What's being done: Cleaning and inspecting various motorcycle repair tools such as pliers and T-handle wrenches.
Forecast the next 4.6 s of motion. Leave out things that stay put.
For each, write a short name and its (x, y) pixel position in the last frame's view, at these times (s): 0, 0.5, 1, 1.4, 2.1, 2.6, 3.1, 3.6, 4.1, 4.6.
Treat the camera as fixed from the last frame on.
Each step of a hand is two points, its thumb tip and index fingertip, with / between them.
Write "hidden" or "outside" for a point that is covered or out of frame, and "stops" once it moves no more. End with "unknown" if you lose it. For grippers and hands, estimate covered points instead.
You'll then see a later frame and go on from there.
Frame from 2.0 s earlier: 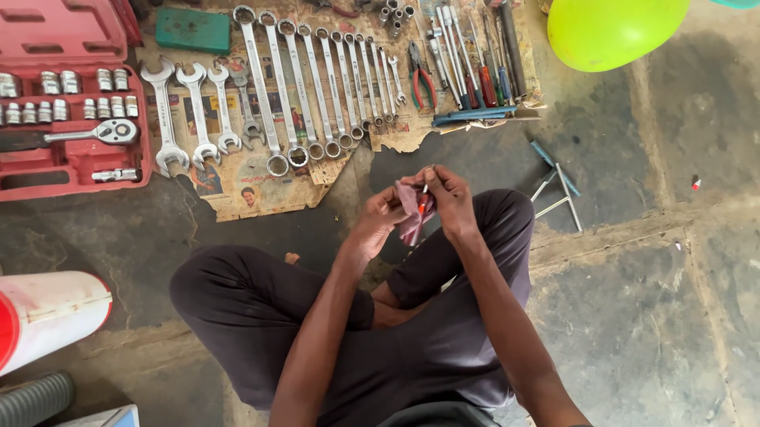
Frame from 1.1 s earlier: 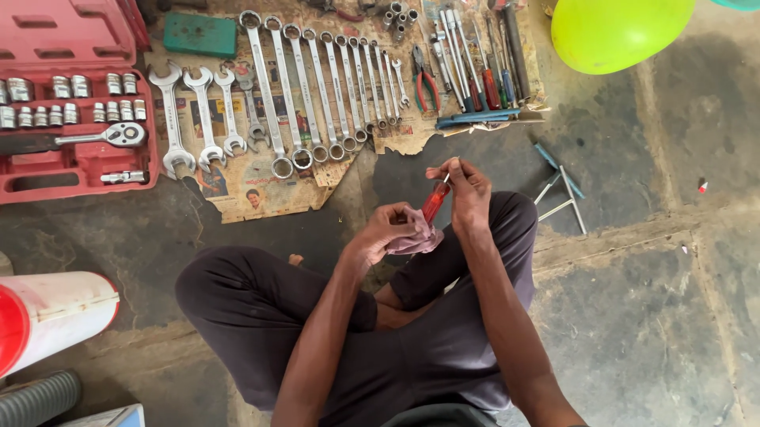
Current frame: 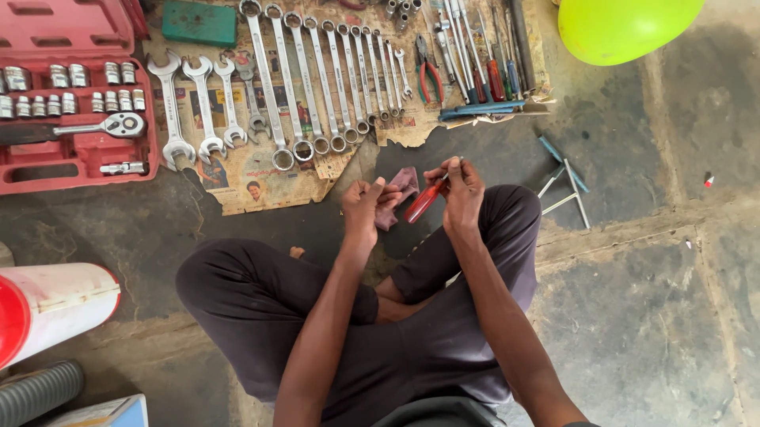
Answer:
red-handled screwdriver: (427, 197) (432, 196) (435, 204) (428, 220) (431, 198) (428, 193) (425, 201) (414, 213) (440, 190) (419, 211)
pink cleaning cloth: (395, 196) (395, 190) (402, 190) (390, 208) (409, 198) (404, 210) (404, 204) (405, 208) (410, 214) (411, 205)
left hand: (380, 178)/(370, 193) (386, 222)/(379, 194) (380, 185)/(384, 178) (388, 187)/(395, 186) (413, 213)/(416, 201) (409, 210)/(418, 205) (411, 218)/(420, 212) (412, 199)/(421, 201) (417, 207)/(432, 202) (414, 189)/(427, 188)
right hand: (454, 160)/(443, 167) (459, 160)/(446, 164) (448, 162)/(433, 165) (406, 186)/(396, 173) (425, 156)/(417, 163) (435, 152)/(416, 150) (443, 163)/(425, 179) (432, 172)/(420, 190) (466, 144)/(451, 163) (431, 166)/(421, 186)

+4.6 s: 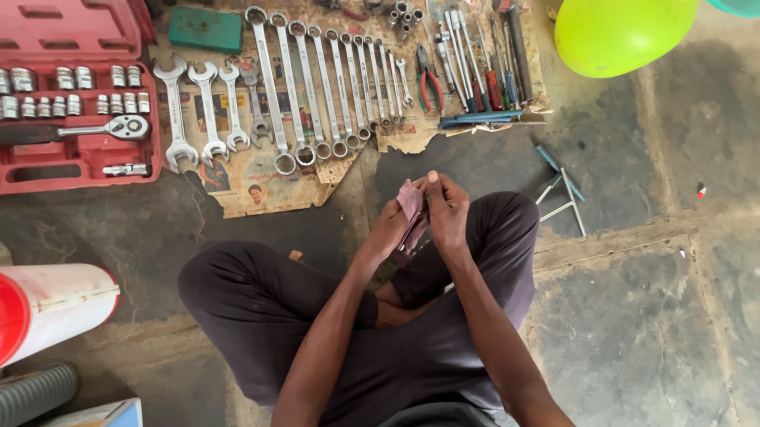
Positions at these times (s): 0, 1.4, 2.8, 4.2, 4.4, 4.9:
red-handled screwdriver: (419, 217) (453, 189) (426, 190) (445, 183) (432, 190) (412, 190)
left hand: (414, 195)/(427, 195) (429, 218)/(424, 238) (416, 199)/(424, 193) (418, 219)/(429, 206) (420, 222)/(422, 202) (408, 203)/(410, 209)
right hand: (433, 173)/(422, 193) (479, 145)/(467, 163) (439, 160)/(418, 179) (470, 139)/(455, 161) (446, 152)/(432, 175) (422, 161)/(405, 181)

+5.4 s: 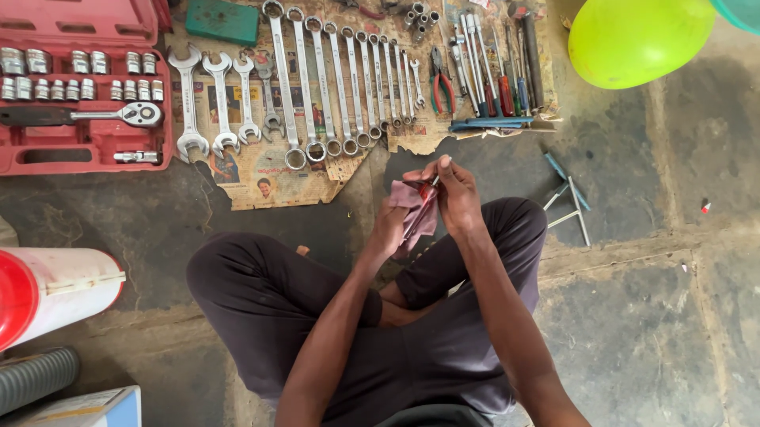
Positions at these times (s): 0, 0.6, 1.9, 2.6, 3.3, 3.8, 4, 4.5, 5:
red-handled screwdriver: (427, 193) (424, 190) (427, 203) (417, 183) (448, 165) (431, 171) (455, 149) (531, 88) (512, 101)
pink cleaning cloth: (412, 211) (417, 212) (413, 209) (406, 201) (429, 193) (446, 227) (447, 228) (443, 278) (452, 285)
left hand: (412, 199)/(423, 201) (423, 216)/(426, 211) (414, 206)/(416, 208) (410, 195)/(415, 204) (423, 201)/(425, 208) (442, 234)/(440, 241) (450, 237)/(449, 241) (453, 283)/(448, 289) (461, 287)/(457, 294)
right hand: (446, 158)/(427, 177) (433, 160)/(420, 181) (435, 169)/(436, 178) (417, 176)/(412, 192) (451, 150)/(438, 164) (421, 152)/(410, 160) (453, 132)/(446, 128) (523, 87)/(528, 78) (504, 96)/(512, 91)

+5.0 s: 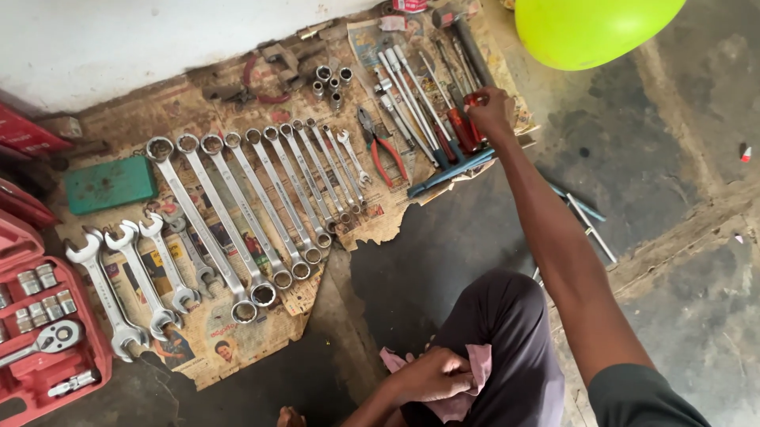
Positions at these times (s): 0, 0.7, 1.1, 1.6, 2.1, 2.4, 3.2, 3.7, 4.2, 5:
pink cleaning cloth: (461, 380) (459, 381) (460, 383) (460, 386) (459, 386) (460, 386) (460, 385) (455, 384) (425, 323) (434, 314)
left hand: (471, 383)/(470, 388) (471, 383)/(470, 391) (470, 384)/(469, 391) (472, 387)/(471, 396) (473, 387)/(472, 394) (472, 386)/(471, 394) (470, 385)/(468, 392) (465, 383)/(466, 389) (405, 318)/(416, 312) (413, 317)/(439, 305)
right hand: (464, 107)/(472, 96) (491, 146)/(487, 134) (482, 153)/(486, 145) (482, 148)/(488, 137) (486, 136)/(492, 125) (495, 124)/(503, 119) (490, 128)/(488, 125) (529, 129)/(529, 127) (556, 198)/(572, 193) (583, 219)/(589, 198)

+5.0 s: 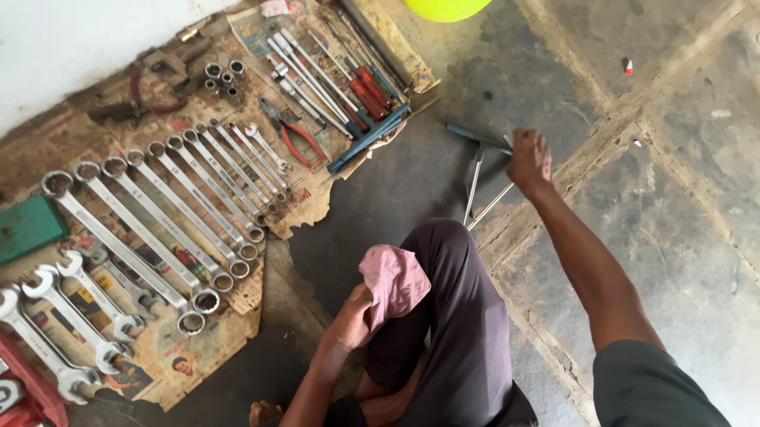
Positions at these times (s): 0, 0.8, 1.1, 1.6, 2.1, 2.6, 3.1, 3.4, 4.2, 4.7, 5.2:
pink cleaning cloth: (393, 282) (385, 292) (373, 296) (352, 317) (384, 345) (358, 366) (371, 338) (337, 314) (377, 346) (329, 331) (353, 324)
T-handle wrench with teal grip: (476, 178) (506, 209) (545, 272) outside outside outside outside outside outside outside outside
left hand: (372, 291)/(397, 272) (377, 283)/(386, 272) (362, 284)/(370, 273) (347, 339)/(355, 333) (395, 347)/(380, 346) (379, 369)/(361, 372) (374, 353)/(376, 334) (345, 322)/(364, 316) (369, 363)/(358, 327) (315, 333)/(332, 325) (345, 320)/(357, 305)
right hand: (516, 157)/(516, 136) (491, 169)/(490, 157) (509, 185)/(499, 165) (482, 293)/(461, 259) (428, 352)/(409, 343) (433, 362)/(418, 340) (414, 361)/(399, 352) (401, 374)/(392, 361) (396, 372)/(387, 351) (376, 391)/(368, 370) (555, 214)/(547, 196)

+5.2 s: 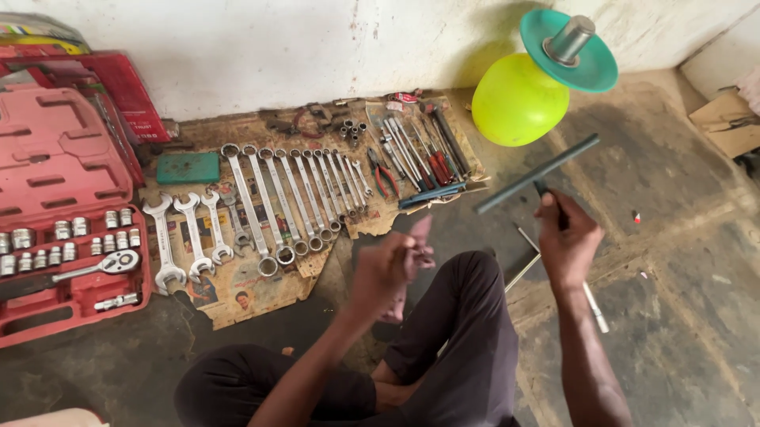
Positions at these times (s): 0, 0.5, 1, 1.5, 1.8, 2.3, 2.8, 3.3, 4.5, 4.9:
pink cleaning cloth: (412, 253) (381, 224) (380, 253) (375, 265) (383, 264) (383, 263) (344, 288) (365, 276) (392, 269) (370, 265)
T-handle wrench with teal grip: (569, 249) (455, 259) (463, 255) (468, 258) (465, 270) (464, 291) (458, 299) (447, 314) (458, 317) (450, 316)
left hand: (411, 240)/(416, 246) (376, 236)/(387, 237) (376, 235)/(390, 227) (376, 261)/(393, 238) (380, 245)/(385, 252) (383, 239)/(389, 252) (383, 244)/(385, 220) (358, 227)/(372, 239) (381, 252)/(387, 254) (369, 235)/(376, 235)
right hand: (548, 198)/(544, 189) (413, 246)/(419, 199) (412, 243)/(411, 225) (417, 257)/(415, 238) (404, 269)/(405, 246) (400, 293)/(405, 279) (396, 310)/(400, 299) (392, 325)/(393, 311) (394, 321)/(402, 313) (391, 323)/(394, 308)

